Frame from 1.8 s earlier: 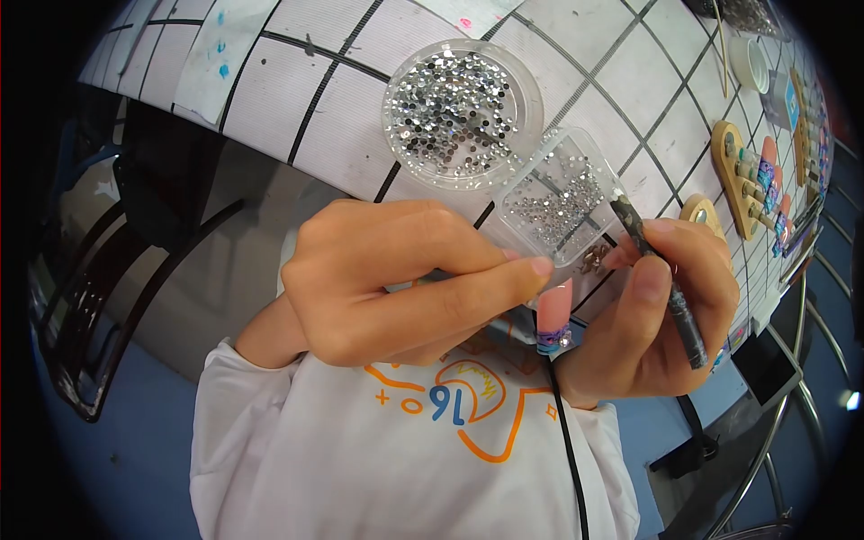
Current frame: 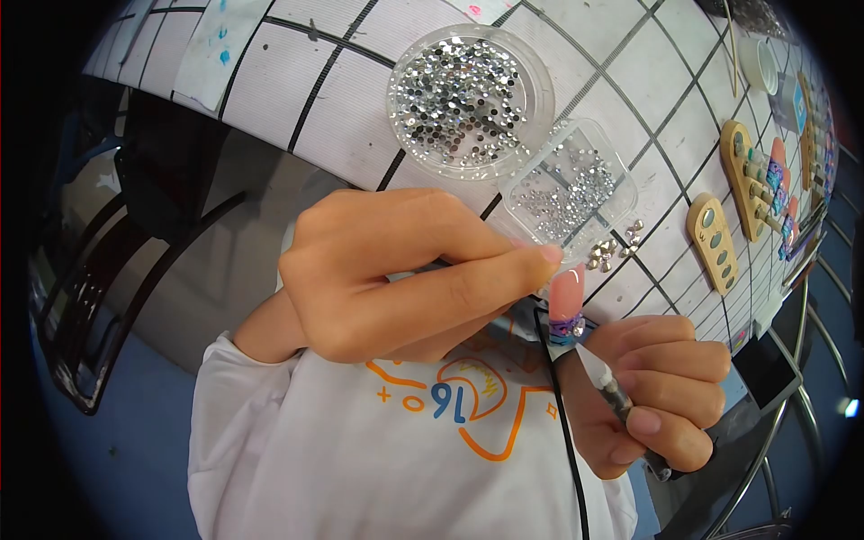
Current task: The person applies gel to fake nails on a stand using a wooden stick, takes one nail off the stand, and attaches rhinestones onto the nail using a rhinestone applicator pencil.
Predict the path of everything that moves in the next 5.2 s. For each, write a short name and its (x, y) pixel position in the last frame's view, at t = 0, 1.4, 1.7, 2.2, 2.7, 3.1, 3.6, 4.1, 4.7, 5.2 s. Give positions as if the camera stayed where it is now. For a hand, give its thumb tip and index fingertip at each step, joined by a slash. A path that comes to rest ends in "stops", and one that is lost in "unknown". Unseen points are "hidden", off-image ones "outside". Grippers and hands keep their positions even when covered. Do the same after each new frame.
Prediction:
pink fake nail with purple and blue tip: (566, 305) (551, 316) (556, 306) (556, 305) (558, 306) (558, 307) (528, 321) (536, 317) (544, 312) (543, 312)
black rhinestone applicator pencil with white tip: (625, 410) (663, 304) (652, 395) (610, 417) (610, 412) (609, 414) (659, 305) (647, 271) (623, 424) (606, 411)
right hand: (607, 477)/(632, 421) (638, 296)/(679, 277) (651, 440)/(673, 401) (602, 479)/(623, 426) (598, 478)/(624, 421) (601, 483)/(623, 422) (635, 312)/(670, 281) (621, 255)/(659, 237) (623, 484)/(635, 435) (599, 469)/(618, 421)

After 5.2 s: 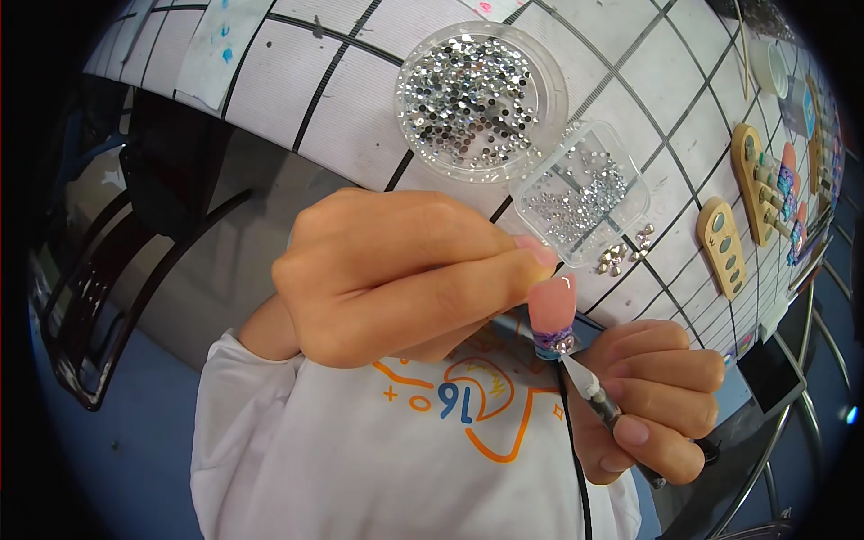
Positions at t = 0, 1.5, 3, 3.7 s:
pink fake nail with purple and blue tip: (552, 317) (540, 327) stops
black rhinestone applicator pencil with white tip: (613, 418) (636, 418) (672, 282) (675, 330)
left hand: (507, 270)/(526, 261) (500, 299)/(526, 258) (507, 330)/(531, 257) (507, 305)/(523, 258)
right hand: (605, 477)/(624, 429) (631, 471)/(654, 420) (644, 266)/(685, 250) (661, 361)/(695, 322)

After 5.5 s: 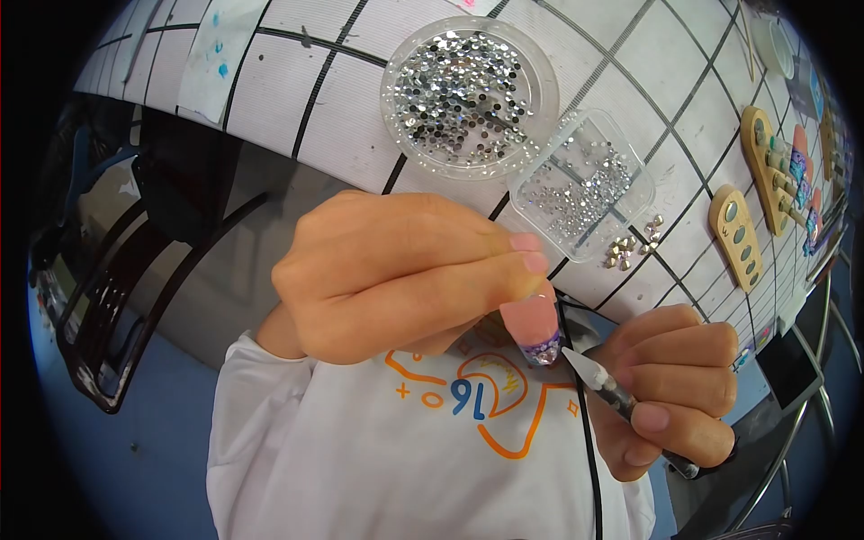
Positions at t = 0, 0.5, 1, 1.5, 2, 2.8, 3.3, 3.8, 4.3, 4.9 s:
black rhinestone applicator pencil with white tip: hidden (694, 318) (675, 270) (687, 347) (629, 419) (625, 419) (629, 412) (620, 415) (619, 415) (671, 411)
left hand: (518, 340)/(526, 258) (517, 343)/(526, 252) (519, 339)/(527, 254) (522, 332)/(528, 251) (527, 324)/(530, 259) (516, 330)/(529, 257) stops

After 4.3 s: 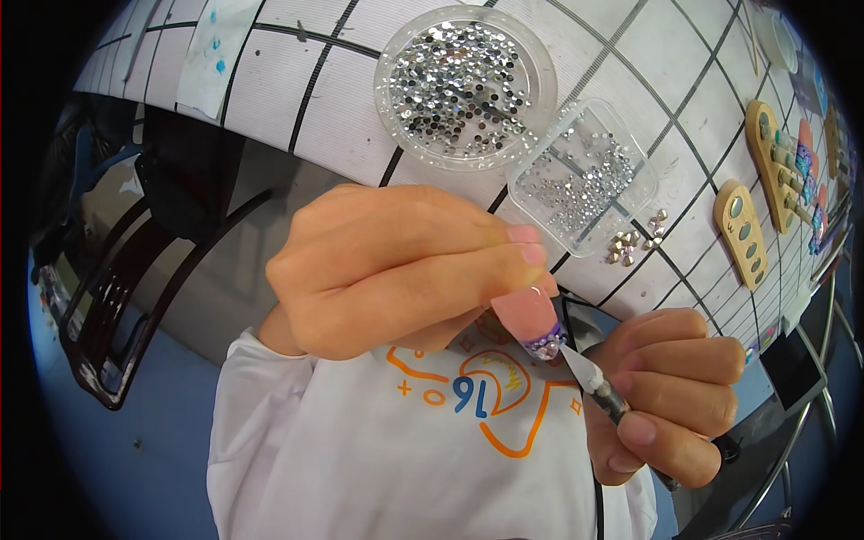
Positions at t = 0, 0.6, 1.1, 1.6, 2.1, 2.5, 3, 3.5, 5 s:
black rhinestone applicator pencil with white tip: (621, 414) (675, 411) (701, 291) (708, 294) (706, 293) (697, 298) (691, 311) (725, 354) (691, 290)
right hand: (610, 473)/(635, 423) (669, 474)/(686, 422) (704, 306)/(721, 275) (712, 304)/(727, 274) (708, 303)/(729, 268) (677, 309)/(718, 271) (664, 326)/(706, 286) (730, 413)/(749, 348) (679, 292)/(697, 263)

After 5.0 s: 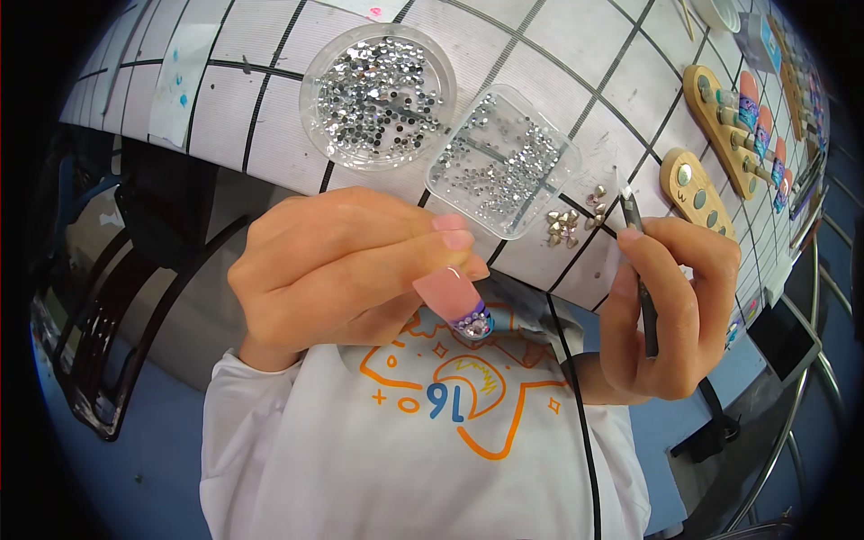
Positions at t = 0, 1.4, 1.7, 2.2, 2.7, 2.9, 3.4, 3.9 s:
pink fake nail with purple and blue tip: (454, 301) (453, 294) (456, 292) (459, 287) (477, 281) (486, 278) stops
black rhinestone applicator pencil with white tip: (641, 262) (727, 299) (694, 308) (692, 373) (607, 405) (576, 405) (554, 397) (551, 396)
left hand: (464, 254)/(461, 234) (467, 251)/(463, 232) (463, 245)/(466, 230) (466, 245)/(450, 225) (431, 231)/(440, 224) (432, 232)/(440, 225) (442, 235)/(447, 227) (447, 236)/(447, 229)
right hand: (632, 268)/(641, 233) (742, 302)/(738, 260) (682, 293)/(682, 272) (681, 381)/(694, 340) (547, 446)/(622, 399) (538, 471)/(589, 398) (510, 456)/(566, 390) (511, 459)/(566, 390)

